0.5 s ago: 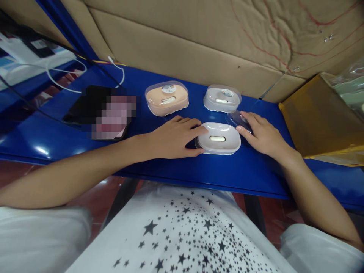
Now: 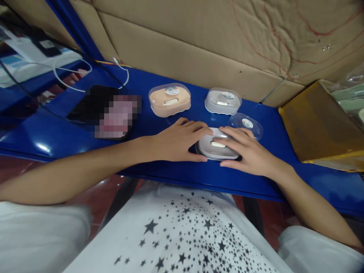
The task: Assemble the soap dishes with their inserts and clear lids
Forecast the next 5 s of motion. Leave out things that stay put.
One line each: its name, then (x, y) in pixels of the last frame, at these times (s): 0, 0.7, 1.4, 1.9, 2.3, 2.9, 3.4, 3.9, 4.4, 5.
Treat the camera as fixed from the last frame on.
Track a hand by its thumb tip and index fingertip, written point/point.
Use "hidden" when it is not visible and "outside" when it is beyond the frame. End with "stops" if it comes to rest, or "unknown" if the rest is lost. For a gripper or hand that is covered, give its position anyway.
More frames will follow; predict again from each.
grey slotted soap dish insert: (217, 143) (219, 140) (234, 125) (252, 122) stops
peach slotted soap dish insert: (170, 102) (170, 102) (170, 102) (178, 100) (195, 121) (197, 133) (202, 143) (206, 141) (207, 139) (205, 129)
cream soap dish base: (218, 144) (219, 154) (220, 145) (218, 142) (229, 133) (241, 143) stops
cream soap dish base: (171, 102) (171, 102) (171, 102) (183, 113) (192, 121) (198, 133) (203, 143) (205, 143) (202, 147) (202, 147)
clear lid with sticker: (170, 96) (170, 96) (170, 96) (177, 94) (195, 116) (186, 107) (184, 111) (180, 107) stops
left hand: (205, 159)/(211, 136) (205, 157)/(218, 123) (205, 150)/(207, 140) (183, 110)/(180, 88) (197, 132)/(198, 111) (191, 117)/(187, 103) (188, 122)/(190, 106) (203, 156)/(213, 144) (206, 151)/(212, 145) (205, 135)/(201, 135)
right hand: (223, 161)/(216, 140) (227, 152)/(215, 141) (234, 135)/(233, 122) (222, 157)/(212, 144) (228, 147)/(224, 132) (221, 156)/(212, 138) (224, 157)/(217, 152) (224, 155)/(218, 150) (225, 153)/(220, 130) (225, 155)/(214, 139)

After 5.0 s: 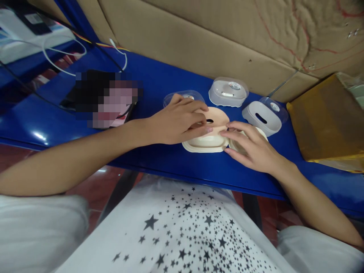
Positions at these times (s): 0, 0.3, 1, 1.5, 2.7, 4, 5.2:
peach slotted soap dish insert: (209, 123) (210, 122) (209, 119) (208, 117) (208, 120) (216, 142) (210, 134)
cream soap dish base: (248, 140) (248, 140) (248, 140) (248, 140) (248, 140) (252, 142) (258, 137)
cream soap dish base: (205, 142) (205, 142) (205, 142) (205, 143) (209, 154) (211, 164) (209, 135)
left hand: (209, 130)/(205, 129) (208, 128)/(203, 128) (209, 123)/(205, 123) (207, 124)/(203, 123) (206, 130)/(205, 125) (205, 155)/(214, 139) (196, 146)/(213, 130)
right hand: (228, 151)/(219, 134) (227, 152)/(217, 135) (225, 153)/(215, 133) (226, 155)/(217, 145) (223, 171)/(215, 157) (247, 156)/(244, 124) (224, 153)/(218, 136)

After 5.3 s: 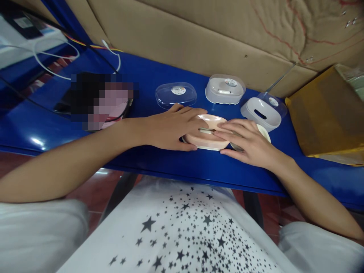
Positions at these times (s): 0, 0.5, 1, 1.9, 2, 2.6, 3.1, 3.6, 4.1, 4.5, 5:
clear lid with sticker: (176, 95) (176, 95) (179, 93) (180, 96) (181, 97) (188, 96) (210, 122) (211, 125) (215, 123) (215, 129) (211, 132)
left hand: (194, 146)/(209, 129) (198, 148)/(211, 127) (190, 110)/(190, 91) (188, 113)/(188, 91) (189, 114)/(187, 91) (195, 111)/(189, 91) (204, 140)/(211, 117) (206, 145)/(219, 119) (209, 139)/(221, 116) (209, 145)/(222, 123) (204, 155)/(222, 127)
right hand: (222, 152)/(214, 134) (221, 152)/(212, 135) (221, 153)/(211, 136) (222, 155)/(211, 135) (222, 154)/(210, 135) (222, 155)/(211, 134) (224, 145)/(227, 126) (225, 145)/(222, 115) (227, 140)/(224, 111) (223, 149)/(221, 116) (222, 154)/(218, 121)

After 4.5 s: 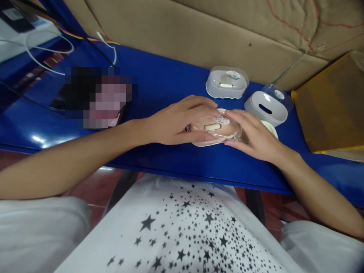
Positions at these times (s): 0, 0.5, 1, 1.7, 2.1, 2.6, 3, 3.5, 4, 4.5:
grey slotted soap dish insert: (266, 108) (266, 108) (266, 108) (266, 108) (266, 108) (266, 108) (266, 108) (263, 106) (261, 108) (242, 117)
peach slotted soap dish insert: (212, 127) (211, 133) (212, 128) (213, 128) (214, 126) (203, 108) (193, 96) (191, 95) stops
cream soap dish base: (264, 131) (264, 131) (264, 131) (264, 131) (264, 131) (264, 131) (249, 135) (229, 129) (221, 128) (220, 127)
cream soap dish base: (212, 128) (209, 133) (212, 128) (212, 128) (213, 126) (201, 108) (193, 98) stops
clear lid with sticker: (217, 125) (212, 128) (213, 124) (214, 123) (214, 122) (203, 102) (192, 90) stops
left hand: (210, 142)/(224, 118) (205, 152)/(224, 123) (204, 148)/(227, 120) (204, 144)/(223, 120) (204, 138)/(222, 117) (195, 121)/(210, 98) (195, 114)/(207, 98) (205, 145)/(207, 139) (202, 139)/(207, 128) (202, 136)/(211, 122)
right hand: (225, 146)/(223, 111) (224, 151)/(220, 117) (225, 147)/(221, 113) (225, 147)/(221, 113) (226, 146)/(224, 108) (258, 122)/(253, 113) (244, 140)/(241, 127) (254, 118)/(263, 93) (253, 119)/(265, 99) (240, 129)/(244, 107)

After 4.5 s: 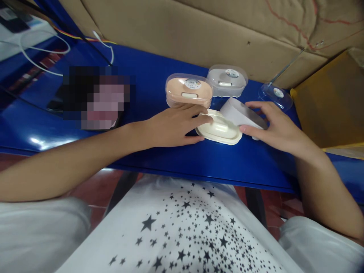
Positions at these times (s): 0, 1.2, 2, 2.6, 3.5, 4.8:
grey slotted soap dish insert: (242, 116) (225, 124) stops
left hand: (201, 135)/(211, 121) (204, 137)/(215, 116) (203, 137)/(213, 119) (205, 136)/(214, 121) (203, 135)/(213, 117) (199, 136)/(213, 117)
right hand: (239, 128)/(243, 105) (223, 146)/(220, 119) (226, 148)/(218, 124) (227, 147)/(219, 123) (227, 147)/(221, 122) (232, 149)/(222, 123)

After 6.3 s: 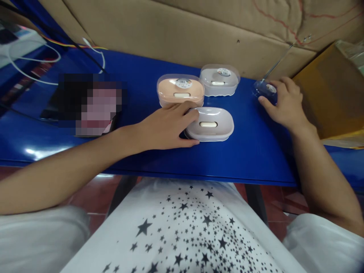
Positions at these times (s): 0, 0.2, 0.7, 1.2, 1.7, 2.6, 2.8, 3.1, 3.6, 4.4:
grey slotted soap dish insert: (210, 124) (210, 125) (211, 123) (211, 126) (214, 132) (219, 127) (241, 111) (273, 102) stops
peach slotted soap dish insert: (181, 93) (181, 93) (181, 93) (181, 93) (181, 93) (181, 93) (182, 94) (195, 112) (210, 154) (214, 138)
cream soap dish base: (208, 124) (208, 125) (210, 124) (213, 127) (216, 133) (221, 128) (244, 113) (251, 110) (271, 102) (271, 102)
cream soap dish base: (182, 96) (182, 96) (182, 96) (182, 96) (182, 96) (181, 95) (181, 94) (193, 112) (211, 153) (209, 155)
clear lid with sticker: (267, 91) (264, 94) (233, 108) (213, 122) (215, 127) (219, 123) (242, 107) (275, 96) stops
clear lid with sticker: (181, 86) (181, 86) (181, 86) (181, 86) (181, 86) (181, 86) (183, 86) (195, 106) (189, 101) (190, 104)
left hand: (194, 140)/(195, 123) (194, 140)/(195, 123) (200, 142)/(202, 113) (208, 146)/(210, 98) (206, 151)/(215, 111) (205, 136)/(212, 107) (191, 109)/(188, 77) (195, 130)/(194, 100) (191, 115)/(184, 93) (206, 151)/(216, 125)
right hand: (256, 100)/(266, 83) (255, 103)/(265, 90) (233, 118)/(235, 101) (216, 145)/(212, 116) (218, 153)/(209, 123) (221, 143)/(213, 120) (241, 122)/(238, 104) (244, 112)/(247, 90) (225, 165)/(215, 141) (222, 157)/(207, 141)

